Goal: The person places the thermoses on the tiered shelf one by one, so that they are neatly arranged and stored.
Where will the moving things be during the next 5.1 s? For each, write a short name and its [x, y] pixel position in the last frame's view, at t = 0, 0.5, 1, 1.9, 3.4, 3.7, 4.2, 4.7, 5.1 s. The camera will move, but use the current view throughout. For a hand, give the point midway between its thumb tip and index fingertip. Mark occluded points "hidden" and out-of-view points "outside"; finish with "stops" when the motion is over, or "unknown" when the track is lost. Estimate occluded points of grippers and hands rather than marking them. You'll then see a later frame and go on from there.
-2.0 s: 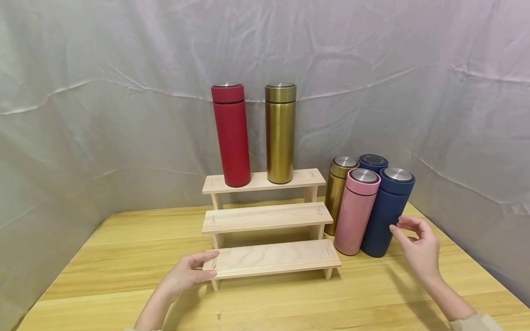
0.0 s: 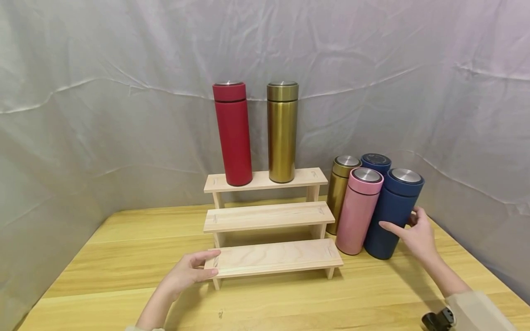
blue thermos with silver lid top: [393, 214] [400, 215] [401, 218] [392, 215] [344, 195] [329, 195] [306, 193] [279, 192] [263, 187]
right hand: [395, 213] [402, 215] [404, 219] [390, 212] [342, 194] [329, 192] [306, 190] [279, 190] [263, 186]

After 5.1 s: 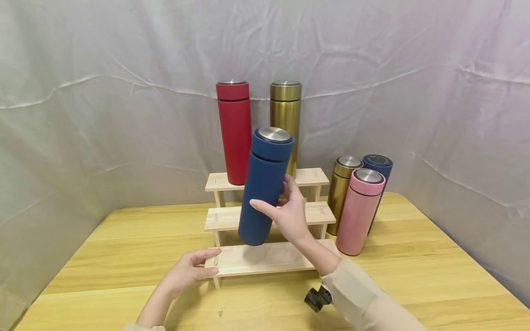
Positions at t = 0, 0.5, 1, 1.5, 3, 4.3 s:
blue thermos with silver lid top: [265, 187] [250, 182] [245, 180] [240, 177] [238, 171] [238, 172]
right hand: [265, 186] [250, 183] [248, 180] [241, 176] [246, 173] [292, 197]

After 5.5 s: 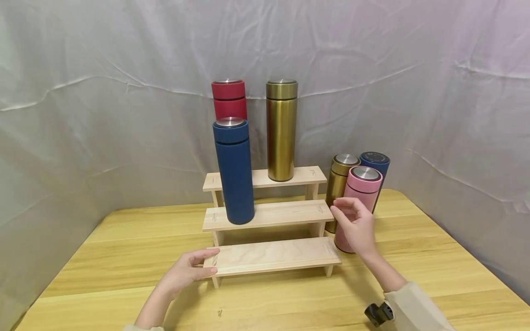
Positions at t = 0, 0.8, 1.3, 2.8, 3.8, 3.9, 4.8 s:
pink thermos: [359, 198] [359, 198] [359, 198] [357, 211] [359, 203] [359, 201] [363, 185]
right hand: [336, 205] [364, 205] [371, 204] [359, 210] [361, 206] [361, 205] [361, 188]

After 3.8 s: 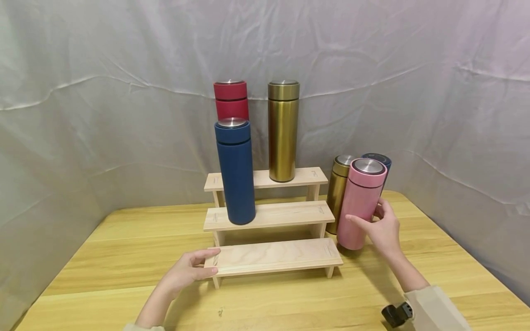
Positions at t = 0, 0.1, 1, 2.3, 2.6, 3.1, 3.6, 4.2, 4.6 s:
pink thermos: [360, 204] [360, 202] [364, 186] [351, 179] [342, 179] [330, 179] [317, 179] [304, 178] [298, 179]
right hand: [362, 207] [362, 206] [362, 189] [349, 181] [341, 182] [328, 181] [317, 181] [304, 180] [297, 181]

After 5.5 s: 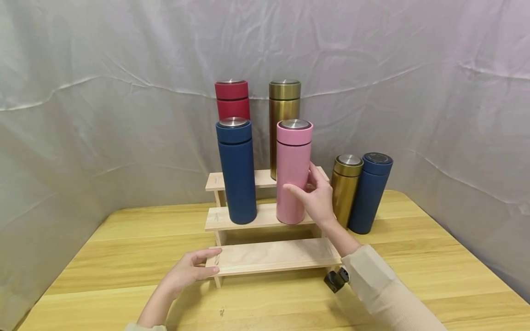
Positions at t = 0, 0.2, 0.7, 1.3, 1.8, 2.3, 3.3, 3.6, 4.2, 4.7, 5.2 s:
right hand: [295, 172] [294, 171] [294, 169] [298, 170] [308, 176] [327, 187] [363, 202] [375, 202] [390, 195] [388, 189] [383, 189]

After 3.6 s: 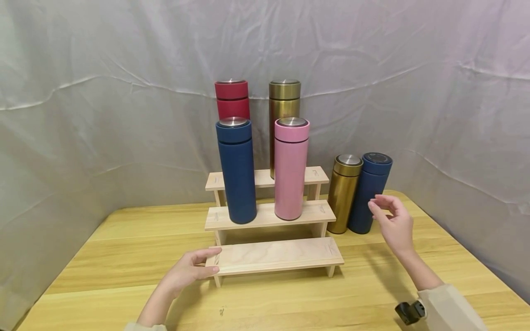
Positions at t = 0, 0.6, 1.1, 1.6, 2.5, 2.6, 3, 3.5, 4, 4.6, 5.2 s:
blue thermos with dark lid top: [369, 192] [369, 192] [369, 192] [369, 192] [369, 192] [369, 192] [370, 192] [371, 194] [377, 194] [380, 197] [380, 200]
right hand: [375, 202] [390, 195] [387, 189] [383, 189] [374, 186] [374, 186] [372, 188] [374, 189] [380, 190] [384, 193] [385, 196]

